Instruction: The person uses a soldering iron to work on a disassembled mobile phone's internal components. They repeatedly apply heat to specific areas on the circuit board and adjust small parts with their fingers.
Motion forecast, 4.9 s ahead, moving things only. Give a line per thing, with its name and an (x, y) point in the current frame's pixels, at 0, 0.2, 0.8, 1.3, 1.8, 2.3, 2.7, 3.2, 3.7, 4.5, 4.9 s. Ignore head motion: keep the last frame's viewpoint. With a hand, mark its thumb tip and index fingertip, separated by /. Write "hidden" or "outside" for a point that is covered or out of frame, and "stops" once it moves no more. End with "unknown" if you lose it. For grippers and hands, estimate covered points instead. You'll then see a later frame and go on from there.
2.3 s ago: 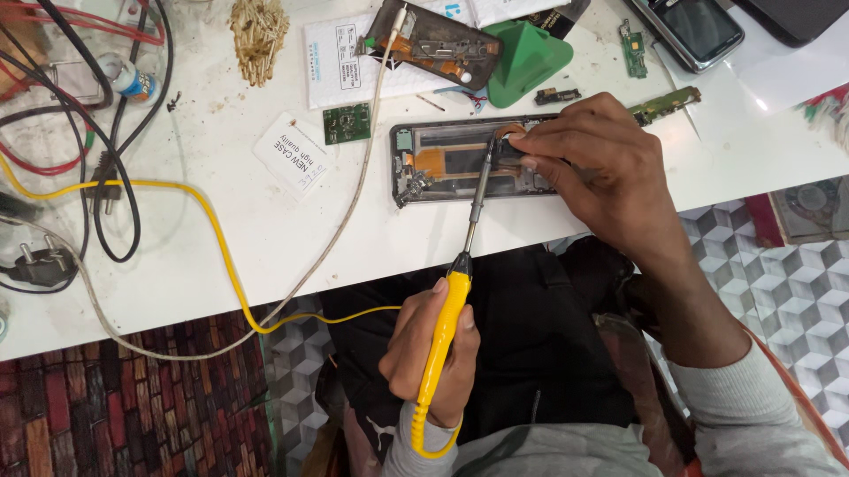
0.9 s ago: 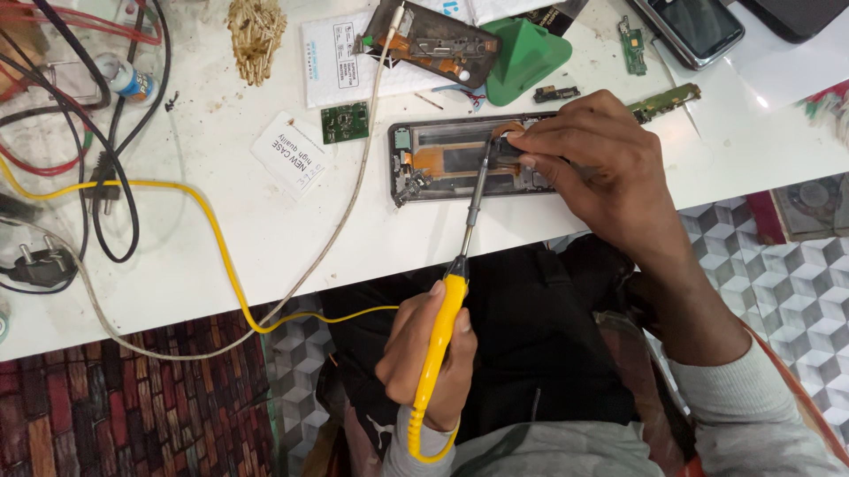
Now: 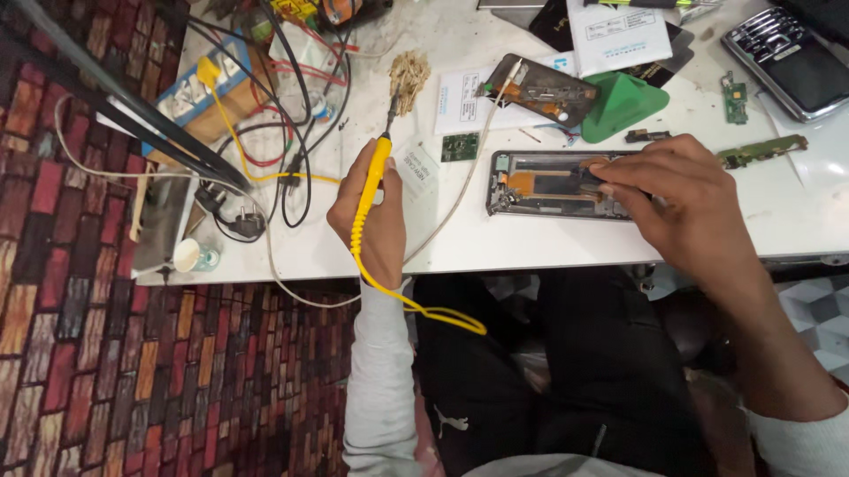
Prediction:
yellow soldering iron: (381, 151) (384, 151) (384, 151) (388, 148) (489, 288) (510, 293) (514, 289) (512, 295) (513, 282) (512, 286) (505, 286)
left hand: (387, 164)/(371, 140) (390, 166)/(377, 141) (391, 162)/(378, 140) (394, 164)/(381, 139) (493, 301)/(474, 276) (514, 307)/(500, 281) (517, 305)/(503, 277) (515, 311)/(503, 283) (516, 297)/(502, 269) (514, 301)/(500, 272) (508, 301)/(496, 271)

